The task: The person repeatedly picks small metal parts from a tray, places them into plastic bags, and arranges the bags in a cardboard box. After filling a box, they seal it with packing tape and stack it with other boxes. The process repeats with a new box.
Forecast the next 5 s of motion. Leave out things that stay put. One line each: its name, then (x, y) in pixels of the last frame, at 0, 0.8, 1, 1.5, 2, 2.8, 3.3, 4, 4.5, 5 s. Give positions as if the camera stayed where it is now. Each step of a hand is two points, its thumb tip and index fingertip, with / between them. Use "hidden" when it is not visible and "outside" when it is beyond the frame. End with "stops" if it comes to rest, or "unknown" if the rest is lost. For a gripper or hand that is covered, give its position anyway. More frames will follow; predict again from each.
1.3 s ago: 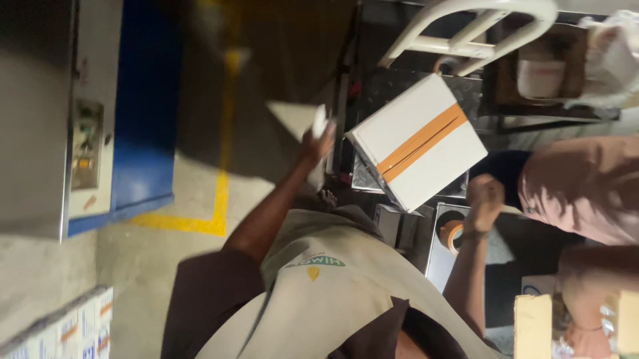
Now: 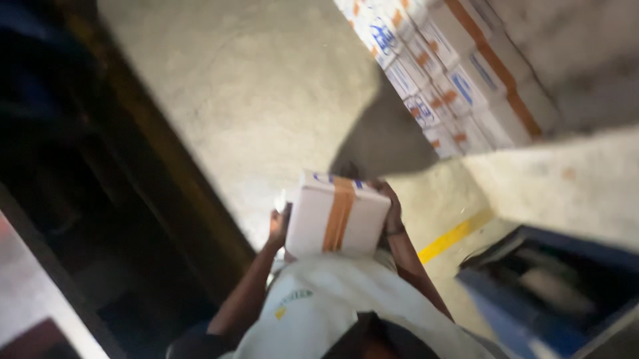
white carton sealed with brown tape: (337, 217) outside outside outside hidden hidden hidden hidden hidden hidden
bundle of plastic bags: (281, 204) outside outside (335, 29) (414, 205) outside outside outside outside outside
left hand: (297, 200)/(298, 198) outside outside (329, 10)/(331, 21) (390, 209)/(387, 206) (387, 352)/(387, 348) outside outside outside outside
right hand: (380, 179)/(366, 176) outside outside outside (293, 115)/(299, 114) outside unknown

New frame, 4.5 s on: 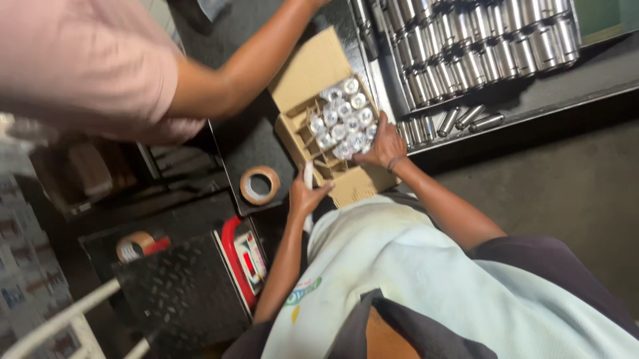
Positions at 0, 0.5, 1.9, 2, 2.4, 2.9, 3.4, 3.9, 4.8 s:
bundle of plastic bags: (309, 189) (318, 187) (365, 132) (368, 132) (376, 153) (337, 187) (376, 142) (349, 156) (332, 202)
open brown cardboard box with dividers: (332, 125) (346, 126) (354, 127) stops
steel cylindrical part: hidden hidden hidden hidden (398, 141) (352, 160) hidden hidden hidden
clear plastic bag: hidden hidden (391, 135) (393, 133) (402, 148) (354, 160) hidden hidden hidden
left hand: (332, 185)/(312, 167) (339, 177)/(327, 169) (375, 128)/(367, 132) (377, 126)/(370, 129) (377, 138)/(377, 129) (348, 167)/(339, 159) (394, 137)/(389, 137) (359, 143)/(352, 149) (329, 189)/(331, 181)
right hand: (358, 158)/(386, 110) (371, 155)/(393, 105) unknown

